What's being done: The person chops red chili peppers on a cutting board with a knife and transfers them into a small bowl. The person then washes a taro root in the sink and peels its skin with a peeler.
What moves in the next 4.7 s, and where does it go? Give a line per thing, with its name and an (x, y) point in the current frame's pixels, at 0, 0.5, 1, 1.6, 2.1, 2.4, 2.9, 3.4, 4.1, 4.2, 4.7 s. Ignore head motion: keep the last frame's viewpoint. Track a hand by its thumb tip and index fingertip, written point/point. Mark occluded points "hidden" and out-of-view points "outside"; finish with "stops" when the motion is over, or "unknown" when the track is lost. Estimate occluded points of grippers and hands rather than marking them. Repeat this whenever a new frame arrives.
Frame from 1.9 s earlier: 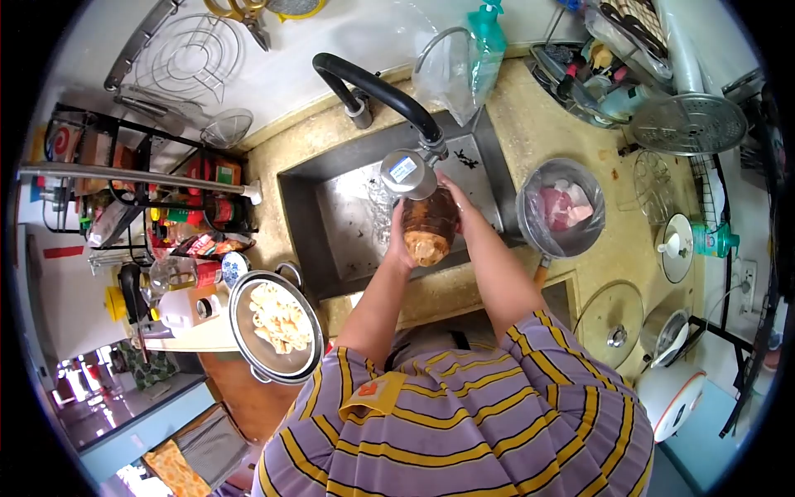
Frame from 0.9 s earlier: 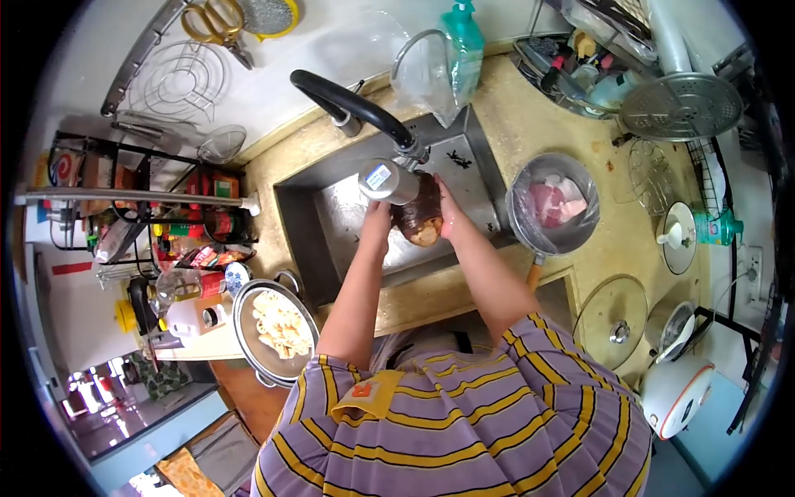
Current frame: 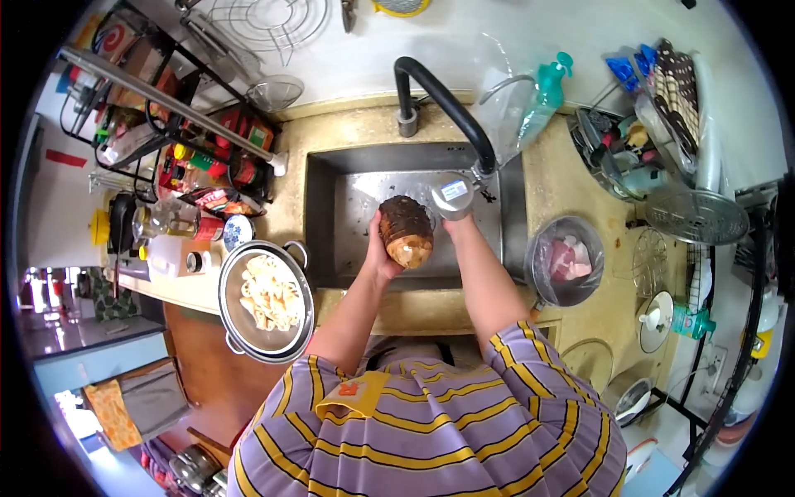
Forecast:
large brown taro root: (405, 231) (438, 240) (466, 227) (465, 236) (481, 245) (461, 248) (391, 240) (380, 222) (391, 240) (394, 246) (389, 304)
left hand: (376, 209)/(413, 212) (438, 210)/(431, 214) (460, 189)/(469, 197) (450, 198)/(462, 204) (450, 184)/(457, 187) (442, 212)/(450, 226) (378, 219)/(398, 226) (356, 199)/(389, 204) (368, 212)/(400, 220) (371, 218)/(404, 228) (361, 276)/(403, 285)
right hand: (453, 187)/(443, 183) (442, 230)/(453, 223) (461, 227)/(467, 224) (472, 231)/(465, 231) (499, 241)/(478, 242) (466, 240)/(459, 245) (456, 187)/(447, 188) (426, 114)/(430, 102) (434, 277)/(443, 258) (430, 273)/(435, 254) (440, 288)/(434, 271)

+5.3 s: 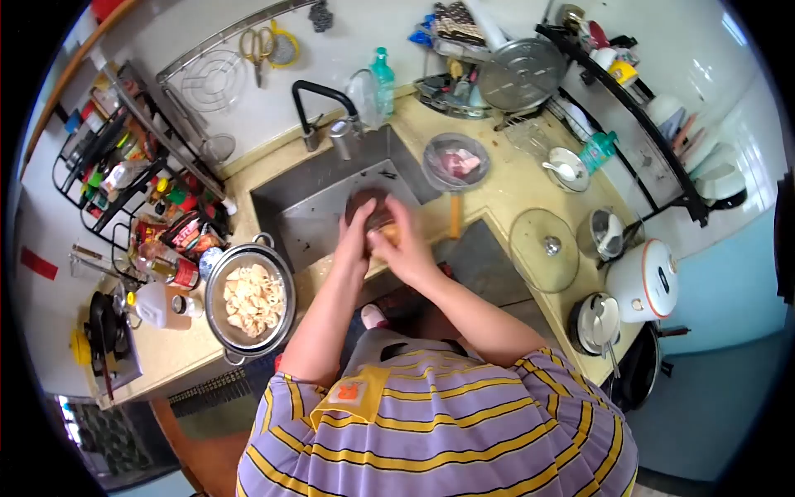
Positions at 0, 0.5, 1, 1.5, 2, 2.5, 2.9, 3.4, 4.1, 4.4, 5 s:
large brown taro root: (371, 219) (483, 248) (530, 251) (543, 188) (594, 163) (606, 187) (632, 319) outside outside hidden hidden
white plate: (706, 152) (706, 152) (706, 152) (706, 152) (706, 133) (726, 120) (710, 367) outside outside outside hidden
left hand: (371, 202)/(369, 197) (460, 227)/(477, 228) (535, 223)/(540, 244) (538, 160)/(553, 184) (588, 138)/(603, 163) (605, 157)/(615, 186) (648, 291)/(643, 317) (612, 495)/outside unknown
right hand: (369, 240)/(388, 201) (484, 299)/(506, 249) (574, 274)/(575, 253) (657, 178)/(661, 176) (703, 133)/(717, 124) (735, 114)/(749, 112) (705, 385)/(721, 383) outside unknown

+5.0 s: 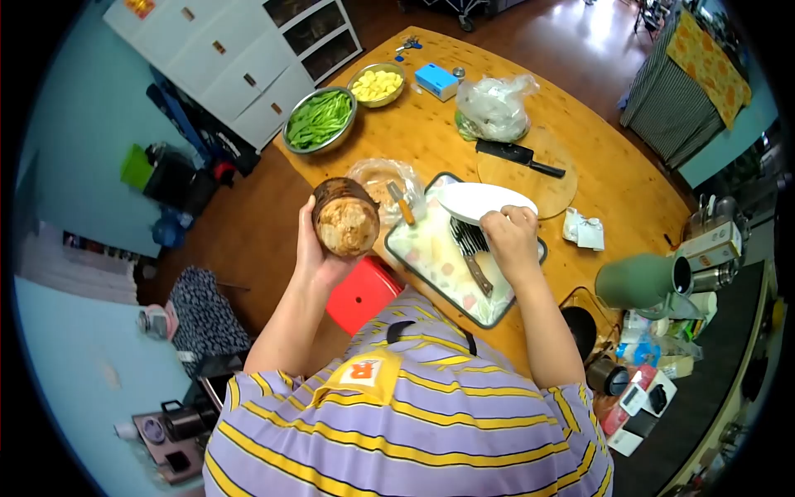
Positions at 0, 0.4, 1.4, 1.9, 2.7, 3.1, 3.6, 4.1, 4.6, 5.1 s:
large brown taro root: (345, 217) (402, 148) (348, 181) (345, 200) (357, 190) (356, 192) (357, 194) (357, 192) (352, 193) (349, 199)
white plate: (486, 204) (467, 182) (455, 184) stops
metal peeler with orange handle: (401, 204) (401, 204) (395, 199) (391, 196) (358, 194) (357, 191) (360, 194) (365, 185) (349, 193) (361, 191)
left hand: (311, 196)/(347, 194) (385, 121)/(413, 135) (332, 160)/(359, 170) (338, 176)/(362, 187) (348, 167)/(371, 181) (348, 169)/(372, 183) (349, 170)/(375, 185) (347, 169)/(372, 179) (346, 170)/(367, 183) (344, 173)/(369, 193)
right hand: (491, 230)/(485, 227) (468, 212)/(465, 207) (389, 207)/(393, 205) (393, 207)/(398, 197) (360, 206)/(358, 195) (356, 200)/(363, 190) (367, 200)/(363, 194) (369, 201)/(368, 183) (353, 205)/(348, 194) (365, 203)/(362, 194)

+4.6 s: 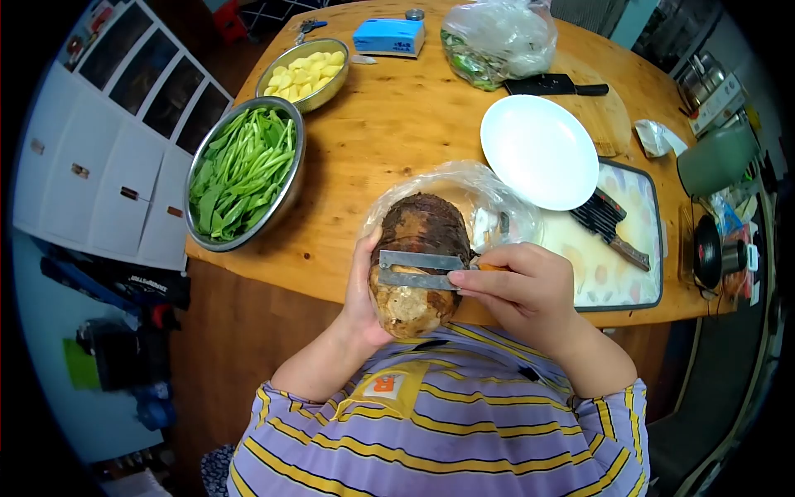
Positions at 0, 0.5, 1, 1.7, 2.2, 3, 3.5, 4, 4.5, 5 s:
large brown taro root: (419, 263) (425, 280) (396, 299) (405, 262) (423, 278) (414, 288) (400, 287) (393, 279) (407, 278) (412, 295)
metal peeler with orange handle: (448, 272) (465, 248) (477, 232) (508, 223) (473, 274) (464, 239) (493, 237) (495, 229) (435, 284) (460, 249)
left hand: (373, 225)/(435, 226) (379, 235)/(453, 243) (333, 245)/(440, 252) (326, 225)/(414, 203) (371, 234)/(439, 233) (374, 250)/(444, 259) (356, 242)/(436, 250) (349, 238)/(439, 243) (377, 244)/(424, 239) (366, 249)/(450, 260)
right hand: (470, 290)/(458, 274) (487, 269)/(479, 254) (496, 251)/(491, 238) (531, 250)/(524, 230) (495, 293)/(495, 271) (483, 257)/(480, 241) (515, 250)/(511, 242) (518, 249)/(516, 244) (453, 298)/(455, 276) (477, 270)/(481, 253)

